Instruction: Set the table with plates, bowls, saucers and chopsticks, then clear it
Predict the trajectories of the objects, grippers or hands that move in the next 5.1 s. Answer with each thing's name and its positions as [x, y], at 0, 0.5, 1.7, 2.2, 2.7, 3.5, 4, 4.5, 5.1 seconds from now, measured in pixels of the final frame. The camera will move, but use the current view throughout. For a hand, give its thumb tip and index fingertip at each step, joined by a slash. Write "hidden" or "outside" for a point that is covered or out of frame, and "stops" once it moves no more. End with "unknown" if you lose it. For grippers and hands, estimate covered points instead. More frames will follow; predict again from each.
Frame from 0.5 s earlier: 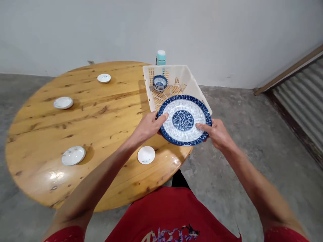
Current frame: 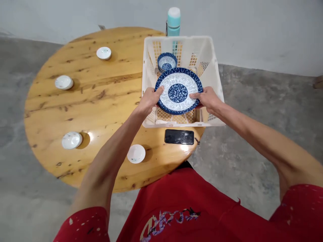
blue and white patterned plates: [178, 91] [173, 102] [174, 108] stops
left hand: [164, 88]/[163, 96] [163, 101]/[161, 103] [163, 100]/[157, 98] [112, 165]/[116, 159] outside/[86, 241] outside outside outside outside
right hand: [189, 96]/[190, 96] [183, 106]/[185, 104] [186, 97]/[186, 95] [182, 142]/[179, 133] [115, 232]/[126, 217] [32, 227]/[34, 226] outside outside outside/[7, 122]

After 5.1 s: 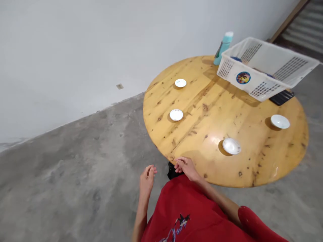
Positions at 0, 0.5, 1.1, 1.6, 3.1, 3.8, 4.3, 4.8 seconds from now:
small white saucer with green motif: [180, 83] [180, 83] [180, 83] [181, 86] [176, 116] [216, 158] [236, 166] [228, 154]
small white floral saucer: [176, 115] [176, 115] [176, 115] [176, 114] [175, 116] [220, 163] [245, 172] [234, 156]
left hand: [154, 166]/[155, 167] [152, 118]/[154, 120] [172, 80]/[172, 86] [180, 83]/[178, 86] [174, 112]/[173, 113] [217, 165]/[213, 162] [242, 177]/[237, 173] [235, 154]/[229, 155]
right hand: [177, 161]/[175, 162] [180, 124]/[181, 125] [178, 117]/[178, 119] [180, 117]/[179, 119] [182, 135]/[178, 138] [223, 209]/[217, 204] [250, 213]/[241, 207] [248, 154]/[244, 153]

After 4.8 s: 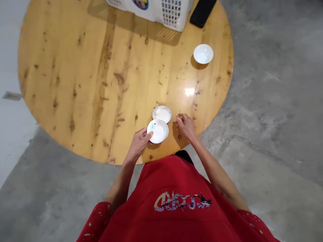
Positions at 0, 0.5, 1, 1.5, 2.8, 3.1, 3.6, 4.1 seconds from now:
small white saucer with green motif: [156, 131] [157, 122] [182, 94] hidden hidden hidden hidden hidden
small white floral saucer: [162, 114] [175, 101] [193, 80] [191, 84] hidden hidden hidden hidden
small white saucer with green motif: [203, 54] [203, 54] [203, 54] [203, 54] [190, 87] [189, 86] [201, 86] [212, 100]
left hand: [155, 133]/[154, 134] [155, 124]/[153, 125] [180, 96]/[179, 99] [182, 89]/[185, 94] unknown
right hand: [176, 118]/[176, 117] [184, 102]/[182, 104] [202, 80]/[198, 84] [198, 81]/[195, 82] [198, 81]/[194, 80] [195, 83]/[192, 84] [203, 87]/[204, 91] [217, 99]/[211, 99]

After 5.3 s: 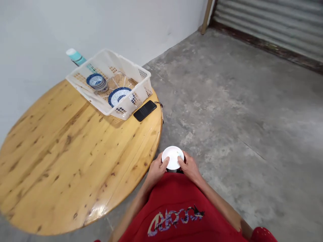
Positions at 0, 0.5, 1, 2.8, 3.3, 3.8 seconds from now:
small white saucer with green motif: [173, 157] [159, 125] [117, 79] hidden [107, 72] [107, 72]
left hand: [168, 157]/[169, 156] [149, 124]/[154, 124] [110, 80]/[116, 83] unknown
right hand: [179, 157]/[177, 154] [164, 124]/[163, 126] [122, 78]/[126, 82] unknown

